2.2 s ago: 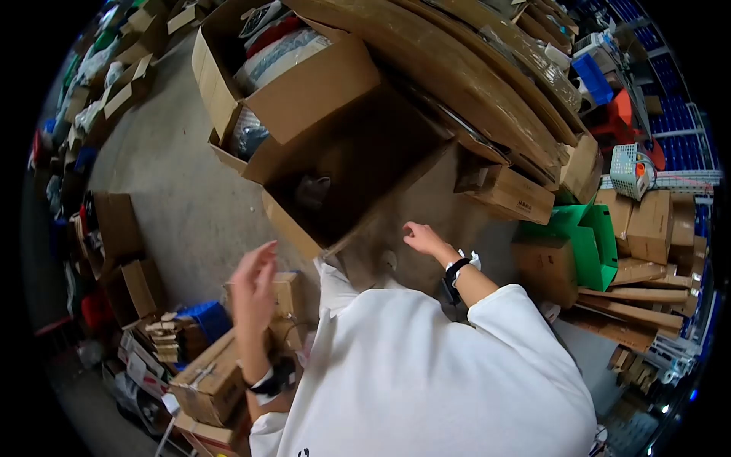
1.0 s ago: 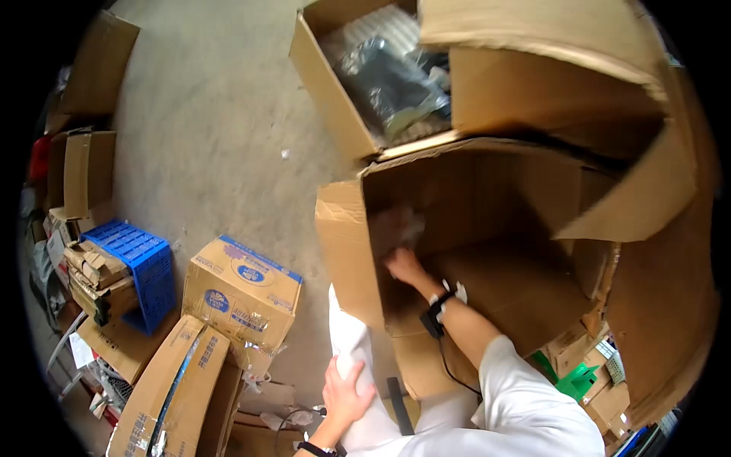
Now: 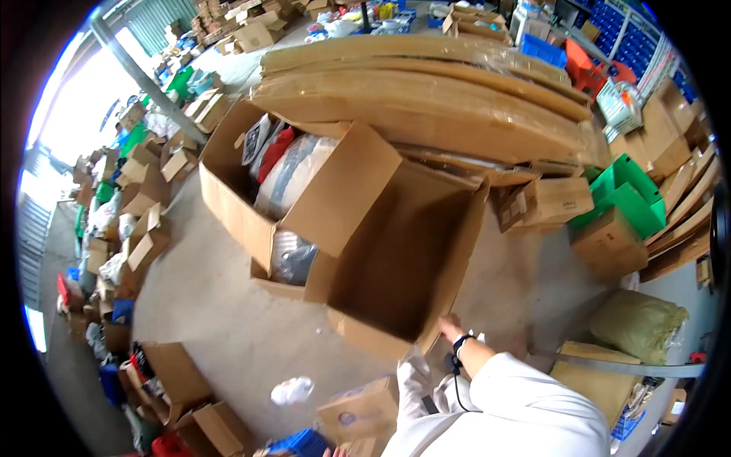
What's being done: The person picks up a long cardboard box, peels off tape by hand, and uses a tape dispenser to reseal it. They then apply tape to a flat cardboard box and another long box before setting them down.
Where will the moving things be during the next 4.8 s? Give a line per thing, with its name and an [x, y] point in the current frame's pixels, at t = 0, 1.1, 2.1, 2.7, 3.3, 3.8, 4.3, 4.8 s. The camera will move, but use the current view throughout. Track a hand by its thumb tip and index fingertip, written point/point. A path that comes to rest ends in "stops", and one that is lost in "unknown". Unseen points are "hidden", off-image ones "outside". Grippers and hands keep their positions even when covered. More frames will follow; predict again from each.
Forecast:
large empty cardboard box: [400, 257] [552, 262] stops
open cardboard box of bagged goods: [295, 177] [295, 177] [287, 176] [283, 169] [286, 164] [287, 161] [282, 64] [282, 64]
stack of large flat cardboard packages: [428, 103] [428, 103] [430, 100] [427, 91] [430, 111] [439, 128] [427, 148] [429, 153]
left hand: [325, 450]/[328, 447] [362, 437]/[362, 438] [308, 220]/[301, 219] [295, 233]/[293, 230] [291, 234]/[287, 232] [295, 229]/[286, 231] [280, 191]/[270, 188] [297, 90]/[275, 103]
right hand: [441, 316]/[442, 319] [518, 425]/[516, 426] [374, 79]/[369, 48] [381, 53]/[378, 24] [375, 82]/[375, 49] [371, 104]/[374, 69] [467, 86]/[480, 69] [480, 103]/[491, 91]

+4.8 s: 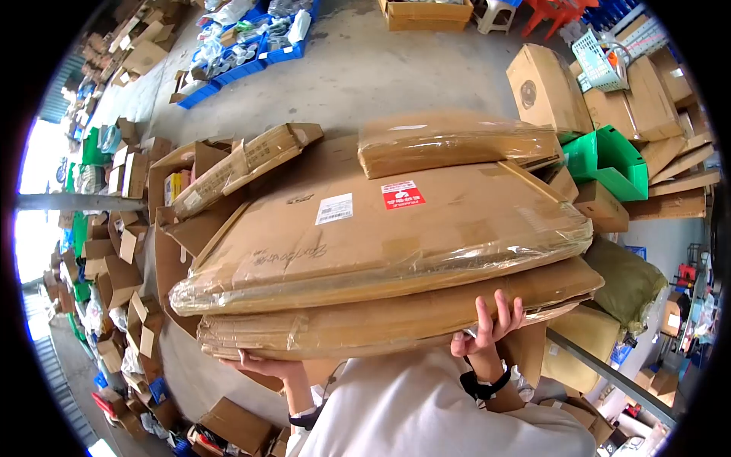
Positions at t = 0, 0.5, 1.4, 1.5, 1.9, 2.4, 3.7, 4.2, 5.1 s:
open cardboard box of bagged goods: [183, 280] [183, 280] [183, 280] [183, 280] [183, 280] [183, 280] [183, 280] [183, 280] [200, 304]
stack of large flat cardboard packages: [388, 257] [395, 245] [370, 248] [363, 248] [354, 259] [346, 269] [370, 246] [348, 252] [326, 244]
left hand: [237, 354]/[218, 348] [227, 331]/[202, 323] [233, 333]/[209, 338] [235, 333]/[209, 339] [237, 331]/[212, 345] [249, 345]/[217, 351] [287, 431]/[291, 431] [282, 426]/[285, 424] [178, 381]/[182, 384]
right hand: [460, 334]/[477, 298] [472, 306]/[495, 261] [468, 307]/[490, 264] [467, 308]/[490, 266] [463, 313]/[487, 273] [456, 334]/[480, 296] [332, 345]/[324, 341] [305, 367]/[317, 368] [236, 354]/[236, 354]

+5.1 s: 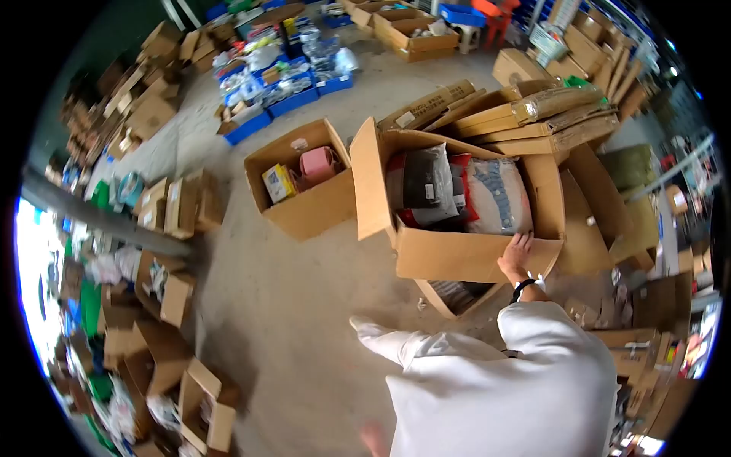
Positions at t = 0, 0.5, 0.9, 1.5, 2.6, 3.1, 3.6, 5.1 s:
open cardboard box of bagged goods: [463, 200] [431, 192] [412, 86] stops
long flat cardboard box with printed text: [425, 109] [425, 109] [425, 109] [425, 109] [410, 109] [380, 72] [372, 63] [369, 62]
left hand: [366, 418]/[372, 420] [241, 334]/[243, 338] [186, 251]/[187, 252] [191, 149]/[192, 153] [336, 29]/[336, 31] [379, 23]/[383, 24] [383, 36]/[393, 39] [399, 39]/[406, 45]
right hand: [502, 254]/[518, 230] [389, 276]/[396, 276] [269, 222]/[270, 227] [254, 150]/[256, 155] [417, 108]/[437, 124] [369, 57]/[383, 62] [357, 52]/[373, 56] [357, 36]/[358, 35]

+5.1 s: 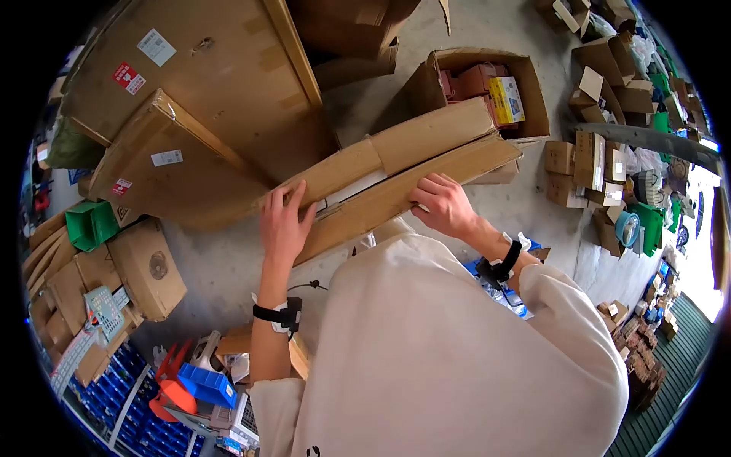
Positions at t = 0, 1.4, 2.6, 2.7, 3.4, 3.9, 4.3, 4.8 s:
long flat cardboard box with printed text: [383, 183] [364, 182] [358, 187] [359, 184] [389, 179] [405, 167] [405, 171] [390, 170]
left hand: [311, 210]/[303, 182] [313, 223]/[300, 205] [294, 218]/[291, 223] [293, 217]/[291, 219] [325, 210]/[304, 194] [314, 194]/[302, 190] stops
right hand: [417, 206]/[417, 202] [365, 187]/[329, 156] [359, 190]/[328, 187] [358, 189]/[328, 186] [351, 168]/[351, 161] [472, 162]/[488, 146] [460, 154]/[465, 140] [366, 210]/[348, 201]

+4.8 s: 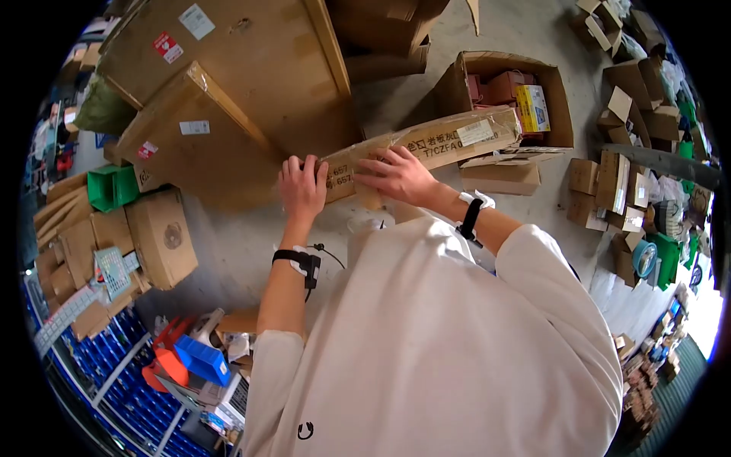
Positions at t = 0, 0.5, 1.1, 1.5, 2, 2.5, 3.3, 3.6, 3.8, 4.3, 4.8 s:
long flat cardboard box with printed text: [405, 154] [396, 156] [385, 150] [390, 156] [386, 152] stops
strip of clear packing tape: [368, 192] [366, 150] [363, 133] [366, 139] [365, 133] [371, 135] [367, 143] [367, 134] [369, 139] stops
left hand: [325, 165]/[316, 164] [338, 175]/[316, 153] [340, 167]/[325, 152] [336, 166]/[328, 162] [318, 173]/[310, 162] [296, 162]/[289, 162] [295, 177]/[289, 177] [296, 183]/[289, 178] [294, 182]/[286, 177] [290, 171]/[283, 175] [287, 180]/[282, 174]
right hand: [378, 191]/[360, 178] [368, 161]/[367, 158] [368, 149]/[367, 150] [368, 152]/[371, 151] [366, 147]/[369, 146] [371, 152]/[371, 150] [371, 155]/[372, 150] [369, 147]/[370, 145] [370, 152]/[373, 150] stops

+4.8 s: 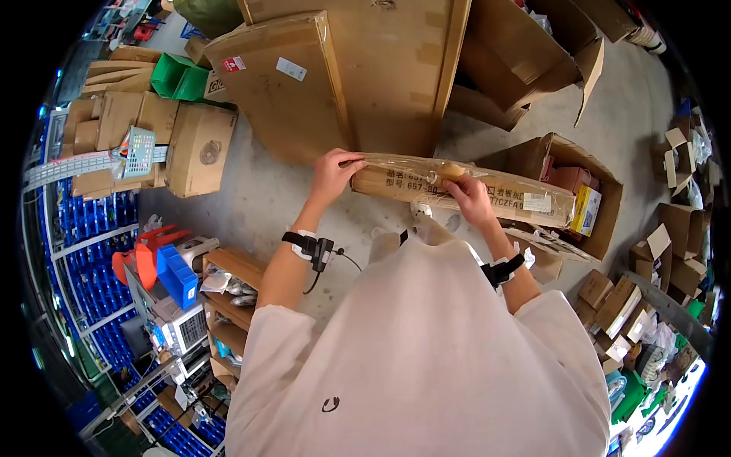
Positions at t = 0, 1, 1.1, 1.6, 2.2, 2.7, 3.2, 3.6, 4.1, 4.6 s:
long flat cardboard box with printed text: [459, 187] [456, 184] [454, 184] [448, 185] [444, 183] [437, 173] [445, 166] [446, 167] [443, 175] [447, 178]
strip of clear packing tape: [451, 171] [450, 172] [452, 171] [454, 174] [449, 178] [395, 163] [385, 160] [378, 158] [369, 156] [395, 140]
left hand: [363, 164]/[360, 157] [349, 164]/[345, 166] [346, 156]/[342, 159] [350, 172]/[352, 164] [363, 150]/[364, 152] [352, 159]/[354, 163] [351, 155]/[362, 154] [360, 165]/[370, 167] [357, 170]/[368, 172] [361, 167]/[371, 173]
right hand: [447, 184]/[447, 180] [447, 182]/[446, 177] [446, 183]/[447, 179] [449, 185]/[448, 182] [447, 184]/[449, 181] [378, 189]/[390, 162] [360, 164]/[375, 156] [358, 159]/[371, 160] [366, 150]/[374, 156] [394, 133]/[392, 139]

